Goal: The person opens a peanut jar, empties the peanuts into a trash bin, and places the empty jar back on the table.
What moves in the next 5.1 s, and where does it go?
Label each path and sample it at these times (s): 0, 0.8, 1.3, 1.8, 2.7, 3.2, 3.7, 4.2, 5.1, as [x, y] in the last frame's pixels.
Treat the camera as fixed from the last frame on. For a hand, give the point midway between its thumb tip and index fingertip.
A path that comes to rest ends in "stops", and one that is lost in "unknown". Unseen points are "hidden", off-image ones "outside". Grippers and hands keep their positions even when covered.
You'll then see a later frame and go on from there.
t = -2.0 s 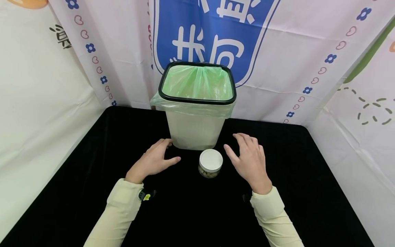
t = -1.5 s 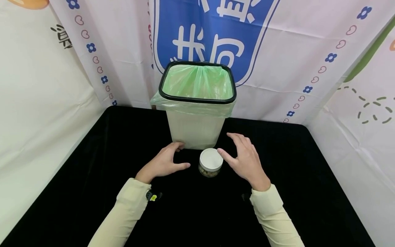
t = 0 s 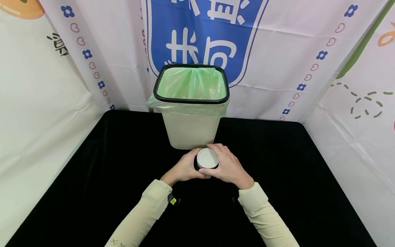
clear plastic peanut jar: [206, 169] [205, 168] [203, 169] [202, 170] [197, 169] [193, 168] [193, 162] stops
white round jar lid: [207, 158] [206, 158] [203, 158] [202, 158] [195, 154] [193, 154] [192, 150] stops
left hand: [203, 162] [204, 162] [204, 161] [203, 162] [198, 161] [196, 158] [193, 153] stops
right hand: [198, 157] [196, 157] [191, 157] [189, 157] [181, 156] [182, 154] [184, 151] stops

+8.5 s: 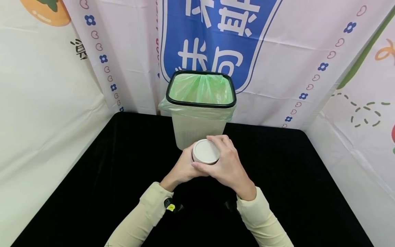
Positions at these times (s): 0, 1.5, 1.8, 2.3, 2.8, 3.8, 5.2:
clear plastic peanut jar: [205, 163] [196, 149] [191, 145] [186, 142] stops
white round jar lid: [206, 151] [222, 139] [221, 140] [215, 151] [210, 159] [209, 165] [210, 166]
left hand: [205, 156] [198, 149] [195, 146] [190, 143] stops
right hand: [194, 151] [213, 138] [212, 140] [205, 150] [202, 159] [200, 166] [207, 165]

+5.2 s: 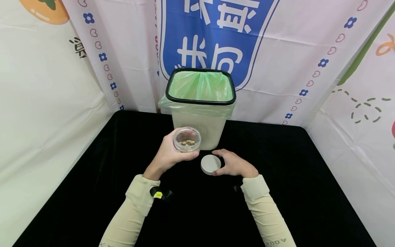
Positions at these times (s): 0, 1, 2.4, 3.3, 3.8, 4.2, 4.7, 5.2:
clear plastic peanut jar: [187, 141] [180, 142] [153, 121] [144, 109] [145, 96] [148, 81] [149, 69] [152, 59]
left hand: [191, 141] [183, 143] [157, 118] [149, 106] [151, 93] [153, 81] [153, 68] [155, 59]
right hand: [207, 162] [218, 137] [232, 95] [230, 89] stops

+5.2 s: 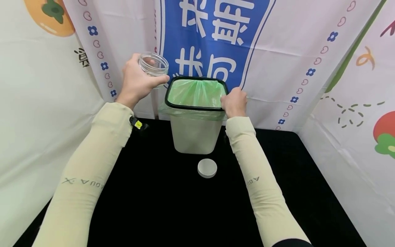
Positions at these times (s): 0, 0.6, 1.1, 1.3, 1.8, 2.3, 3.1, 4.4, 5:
clear plastic peanut jar: [152, 68] [154, 67] [149, 66] [150, 66] [153, 67] [161, 68] [170, 71] [176, 74] [179, 73]
left hand: [155, 68] [154, 65] [148, 64] [148, 66] [153, 66] [159, 68] [164, 71] [167, 73] [169, 69]

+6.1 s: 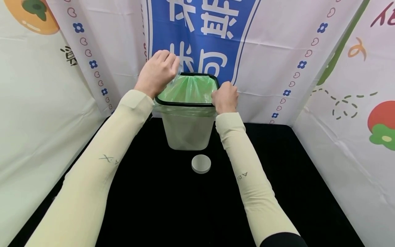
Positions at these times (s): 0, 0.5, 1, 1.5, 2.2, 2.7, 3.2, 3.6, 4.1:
left hand: [166, 61] [168, 60] [167, 62] [167, 63] [169, 61] [173, 62] [174, 62] [175, 64] [174, 67]

